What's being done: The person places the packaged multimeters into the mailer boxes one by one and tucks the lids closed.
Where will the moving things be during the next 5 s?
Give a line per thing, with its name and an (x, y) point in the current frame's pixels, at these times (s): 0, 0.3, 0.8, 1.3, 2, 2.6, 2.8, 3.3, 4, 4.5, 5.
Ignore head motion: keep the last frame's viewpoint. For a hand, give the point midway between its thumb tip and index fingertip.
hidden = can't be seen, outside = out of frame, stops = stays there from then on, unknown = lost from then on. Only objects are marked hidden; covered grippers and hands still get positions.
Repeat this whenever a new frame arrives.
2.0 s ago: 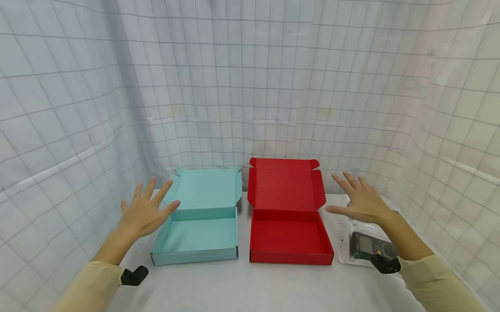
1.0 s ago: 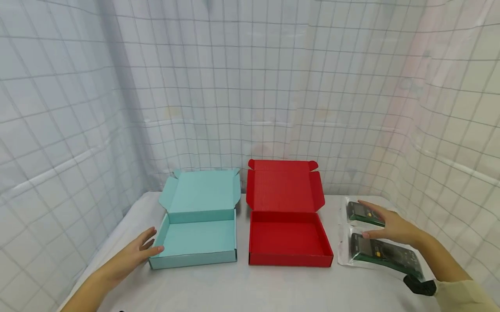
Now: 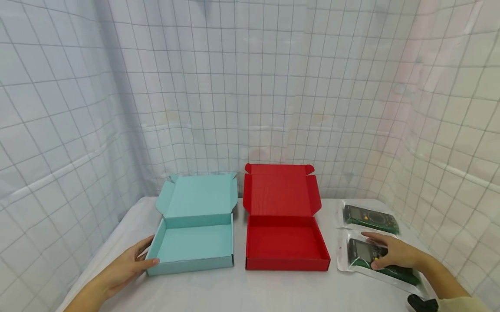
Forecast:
green multimeter in plastic pouch: (381, 260) (381, 260) (382, 261) (382, 257) (376, 240) (362, 228) (355, 225) (337, 221) (315, 221) (297, 219) (278, 218)
right hand: (358, 246) (358, 250) (358, 255) (357, 251) (352, 235) (338, 223) (331, 221) (313, 218) (291, 219) (276, 216) (257, 215)

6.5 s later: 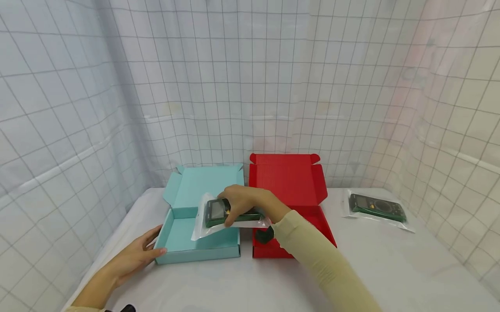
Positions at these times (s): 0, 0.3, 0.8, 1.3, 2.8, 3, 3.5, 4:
green multimeter in plastic pouch: (234, 215) (225, 216) (215, 220) (208, 226) (201, 232) (202, 233) stops
right hand: (213, 215) (207, 218) (195, 221) (189, 224) (181, 232) (181, 231) (186, 232) (187, 232)

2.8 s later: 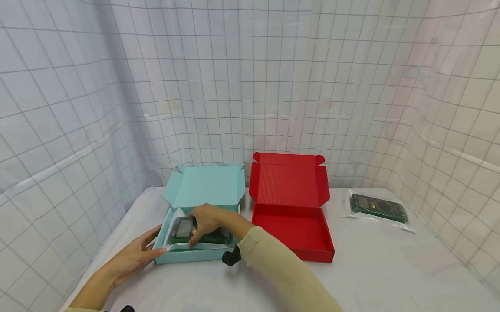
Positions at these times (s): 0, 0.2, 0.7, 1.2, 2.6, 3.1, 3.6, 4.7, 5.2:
right hand: (180, 232) (181, 231) (185, 232) (187, 232) (201, 208) (208, 188) (214, 177) (227, 175) (227, 175)

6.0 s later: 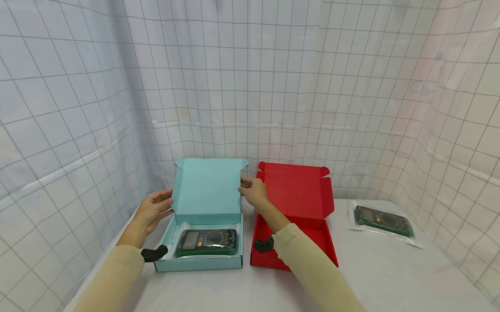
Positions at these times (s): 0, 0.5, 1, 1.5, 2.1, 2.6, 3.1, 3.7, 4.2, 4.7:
left hand: (166, 194) (167, 195) (166, 196) (164, 199) (163, 199) (164, 204) (163, 207) (163, 214) (161, 218) (153, 218)
right hand: (231, 182) (232, 183) (231, 186) (232, 187) (231, 194) (230, 200) (230, 203) (231, 209) (230, 215) (233, 215)

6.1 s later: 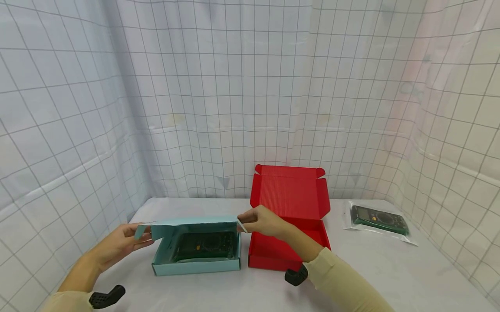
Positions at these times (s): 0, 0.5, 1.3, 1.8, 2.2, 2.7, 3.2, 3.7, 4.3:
left hand: (145, 234) (147, 232) (148, 239) (149, 240) (150, 240) (150, 245) (150, 247) stops
right hand: (230, 222) (230, 226) (230, 233) (229, 235) (229, 236) (228, 242) (228, 244) (225, 248) (224, 249)

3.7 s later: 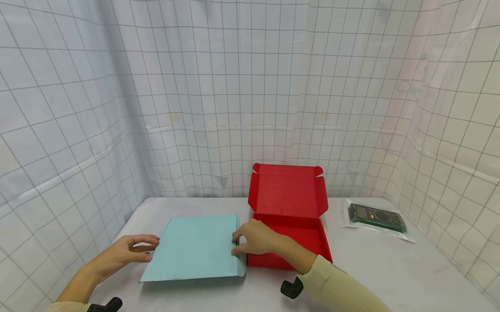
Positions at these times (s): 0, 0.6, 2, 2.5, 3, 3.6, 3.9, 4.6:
left hand: (148, 249) (150, 249) (141, 270) (141, 270) (142, 270) (146, 263) (151, 257) (157, 260)

